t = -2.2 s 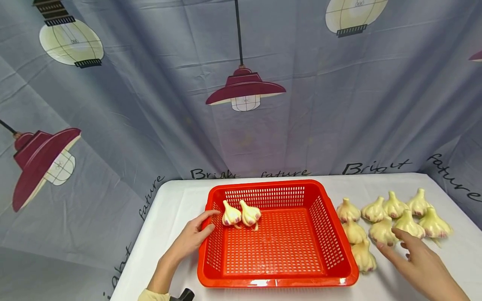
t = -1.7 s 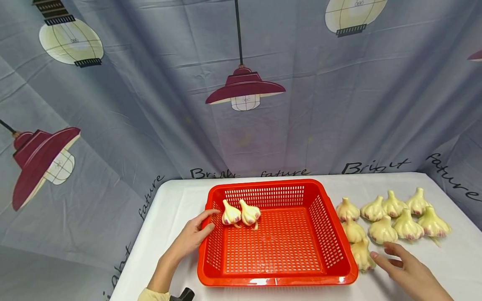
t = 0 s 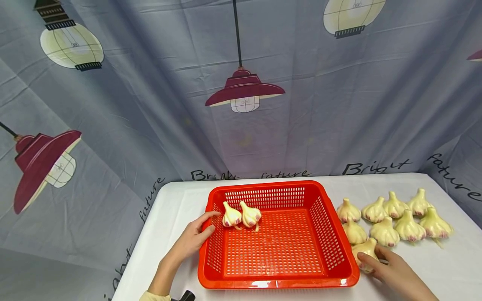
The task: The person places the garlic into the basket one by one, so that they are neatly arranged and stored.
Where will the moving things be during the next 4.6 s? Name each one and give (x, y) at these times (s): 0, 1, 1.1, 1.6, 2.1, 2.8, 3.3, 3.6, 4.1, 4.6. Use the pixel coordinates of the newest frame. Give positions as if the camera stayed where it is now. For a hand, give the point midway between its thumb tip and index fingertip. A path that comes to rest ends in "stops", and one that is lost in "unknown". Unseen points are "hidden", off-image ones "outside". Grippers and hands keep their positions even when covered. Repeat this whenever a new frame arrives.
garlic bulb: (365, 254) (374, 247) (375, 243) (368, 222) (349, 206) (319, 195) (305, 193) (295, 198) (287, 204) (279, 209)
right hand: (374, 253) (389, 239) (389, 234) (381, 214) (358, 200) (327, 188) (309, 188) (298, 194) (289, 202) (280, 209)

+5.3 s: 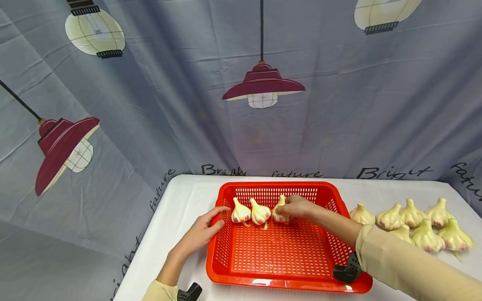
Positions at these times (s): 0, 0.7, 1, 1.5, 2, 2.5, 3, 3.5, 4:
right hand: (284, 215) (284, 212) (285, 212) (293, 207) (303, 204) (317, 201) (347, 201) (387, 210) (436, 217)

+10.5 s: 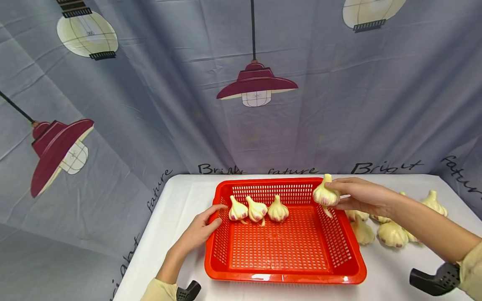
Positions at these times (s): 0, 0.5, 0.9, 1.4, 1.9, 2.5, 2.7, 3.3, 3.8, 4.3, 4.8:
garlic bulb: (326, 194) (305, 207) (301, 209) (298, 212) stops
right hand: (329, 188) (305, 202) (303, 205) (300, 210) (300, 206) (300, 208) (301, 207) (309, 203) (314, 192) (336, 195) (368, 198)

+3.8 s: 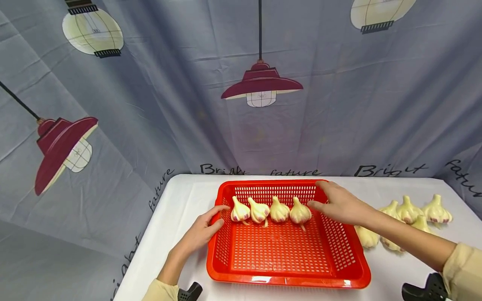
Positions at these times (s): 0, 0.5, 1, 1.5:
right hand: (318, 194) (341, 198) (373, 201) (408, 207)

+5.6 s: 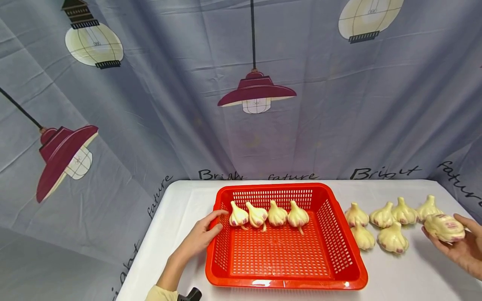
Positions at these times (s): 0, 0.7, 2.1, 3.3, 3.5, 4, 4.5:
garlic bulb: (444, 227) (412, 215) (328, 217) (267, 231) (258, 235) (241, 243) (236, 243)
right hand: (452, 216) (421, 203) (323, 209) (264, 227) (256, 232) (239, 240) (235, 240)

